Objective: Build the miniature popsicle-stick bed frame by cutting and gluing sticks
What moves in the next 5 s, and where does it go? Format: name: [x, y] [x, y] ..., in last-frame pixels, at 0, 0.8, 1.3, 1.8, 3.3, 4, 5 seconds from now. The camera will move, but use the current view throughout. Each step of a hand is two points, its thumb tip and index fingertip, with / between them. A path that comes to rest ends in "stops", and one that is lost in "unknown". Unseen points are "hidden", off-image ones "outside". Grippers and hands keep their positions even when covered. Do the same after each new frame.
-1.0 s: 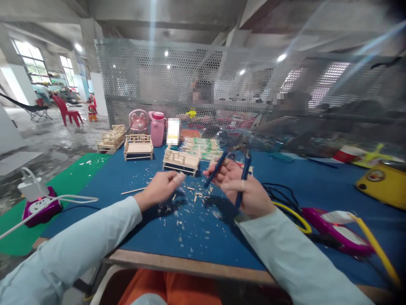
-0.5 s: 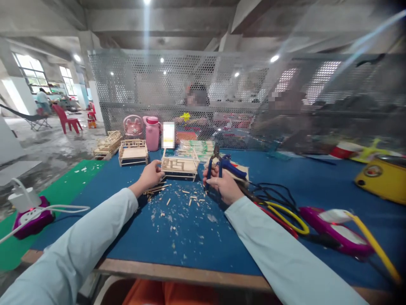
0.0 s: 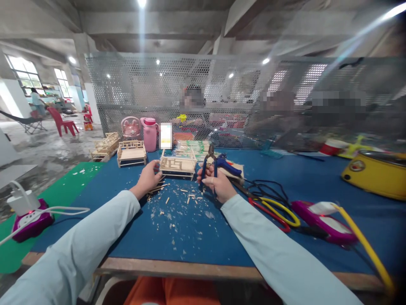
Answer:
blue-handled cutting pliers: [210, 162] [218, 181] [213, 180] [215, 179] [218, 171] [217, 173] [212, 175]
long thin wooden stick: [128, 197] [128, 197] [128, 197] [128, 197] [150, 192] [149, 180] [130, 185]
left hand: [160, 171]/[159, 162] [171, 185]/[173, 183] [173, 189]/[175, 190] [146, 178]/[143, 179] [168, 186]/[167, 188] [132, 184]/[132, 184] [163, 187]/[164, 191]
right hand: [204, 180]/[202, 168] [217, 191]/[228, 180] [210, 187]/[216, 179] [213, 184]/[218, 179] [209, 181]/[215, 167] [208, 182]/[214, 167] [207, 184]/[212, 172]

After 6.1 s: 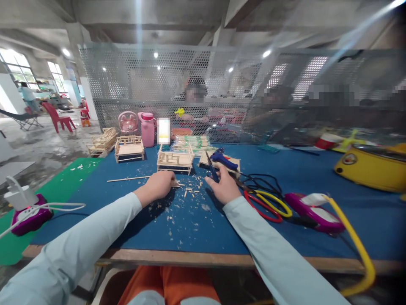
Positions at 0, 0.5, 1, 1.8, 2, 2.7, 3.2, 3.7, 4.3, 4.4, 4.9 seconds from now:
blue-handled cutting pliers: [212, 168] [212, 170] [211, 178] hidden hidden hidden [209, 182] [196, 152] [227, 164] [232, 159] [209, 169]
short wooden stick: [176, 182] [186, 168] [188, 169] [181, 171] [185, 174] [186, 187] [187, 180] [192, 176] [203, 189] [195, 184] [200, 185]
left hand: [172, 180]/[173, 184] [190, 169]/[189, 168] [187, 171]/[186, 177] [180, 171]/[178, 178] [178, 170]/[178, 172] [185, 192]/[186, 193] [187, 184]/[186, 189] [197, 182]/[196, 188] [204, 194]/[205, 199] [201, 188]/[204, 190] [204, 191]/[206, 193]
right hand: [206, 177]/[212, 165] [207, 179]/[212, 165] [208, 184]/[215, 174] [182, 173]/[185, 175] [189, 176]/[190, 178] [191, 188]/[191, 186] [211, 192]/[213, 194] [205, 168]/[210, 175] [218, 181]/[208, 168] [216, 177]/[215, 168] [199, 180]/[201, 177]

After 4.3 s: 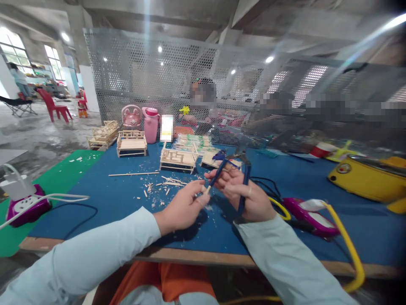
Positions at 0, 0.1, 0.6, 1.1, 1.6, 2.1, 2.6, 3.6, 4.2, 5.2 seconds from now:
blue-handled cutting pliers: [233, 166] [239, 162] [213, 170] [212, 170] [210, 182] [208, 187] [208, 188] [201, 183] [197, 186] [200, 183]
short wooden stick: [207, 190] [199, 184] [205, 185] [201, 181] [193, 174] [195, 176] [195, 176] [190, 172] [186, 176] [173, 167]
left hand: [209, 195]/[208, 200] [205, 189]/[208, 190] [210, 191]/[210, 194] [207, 186]/[205, 191] [200, 179]/[195, 185] [201, 181]/[195, 186] [200, 181]/[195, 187] [190, 177]/[187, 187] [188, 177]/[180, 191] [177, 167]/[172, 177]
right hand: [223, 183]/[213, 168] [221, 178]/[220, 169] [203, 181]/[205, 177] [203, 183]/[206, 177] [218, 199]/[204, 179] [219, 202]/[200, 180] [219, 202]/[199, 180] [206, 195]/[192, 175] [197, 196]/[187, 179] [208, 193]/[197, 173]

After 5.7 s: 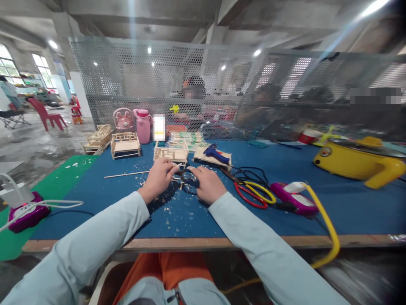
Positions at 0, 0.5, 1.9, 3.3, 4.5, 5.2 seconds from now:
blue-handled cutting pliers: [189, 177] [208, 173] [208, 180] stops
red and yellow scissors: [242, 186] [242, 186] [242, 186] hidden [183, 175] [184, 176]
short wooden stick: [178, 166] [158, 172] [176, 167] [170, 162] [168, 156] [170, 158]
left hand: [179, 168]/[176, 174] [159, 171]/[154, 175] [175, 163]/[176, 168] [173, 162]/[173, 160] [174, 156]/[169, 154] [177, 157]/[171, 154]
right hand: [199, 185]/[188, 169] [205, 180]/[215, 172] [178, 164]/[179, 173] unknown

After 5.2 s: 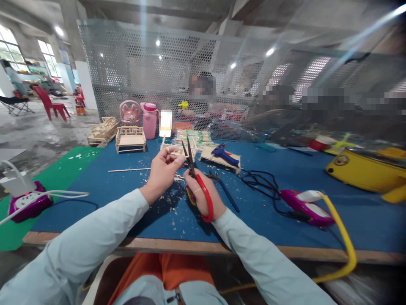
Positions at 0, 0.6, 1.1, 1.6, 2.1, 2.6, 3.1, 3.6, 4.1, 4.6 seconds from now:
red and yellow scissors: [194, 176] [197, 178] [195, 180] [194, 179] [195, 180] [195, 181] [195, 182] [207, 177] [249, 193] [261, 197]
short wooden stick: [179, 156] [184, 161] [186, 160] [182, 161] [185, 162] [186, 162] [185, 163] [179, 164] [183, 167] [186, 168]
left hand: [186, 156]/[180, 151] [189, 160]/[187, 168] [190, 158]/[184, 170] [181, 153]/[180, 174] [184, 155]/[179, 176] [187, 156]/[181, 176] [186, 159]/[180, 178] [181, 156]/[178, 175] [186, 167]/[183, 176] [184, 166]/[178, 179]
right hand: [185, 175]/[184, 178] [187, 178]/[185, 177] [191, 183]/[182, 174] [189, 184]/[182, 176] [194, 185]/[180, 173] [192, 186]/[180, 173] [183, 185]/[182, 181] [197, 179]/[200, 174] [255, 197]/[251, 188] [185, 176]/[187, 178]

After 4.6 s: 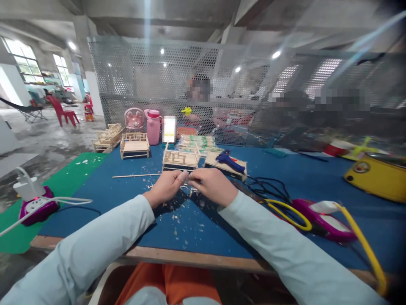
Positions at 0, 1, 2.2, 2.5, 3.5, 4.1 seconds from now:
red and yellow scissors: [276, 211] [276, 211] [276, 211] [276, 211] [276, 211] [257, 202]
short wooden stick: [188, 175] [194, 160] [192, 158] [193, 157] [180, 170] [189, 178]
left hand: [187, 172]/[180, 186] [176, 134]/[179, 135] [187, 157]/[193, 152] [186, 158]/[195, 152] [181, 171]/[180, 178] [193, 181]/[191, 182]
right hand: [187, 182]/[190, 185] [191, 161]/[190, 165] [191, 161]/[189, 164] [191, 160]/[189, 164] [198, 181]/[196, 180] [257, 212]/[255, 194]

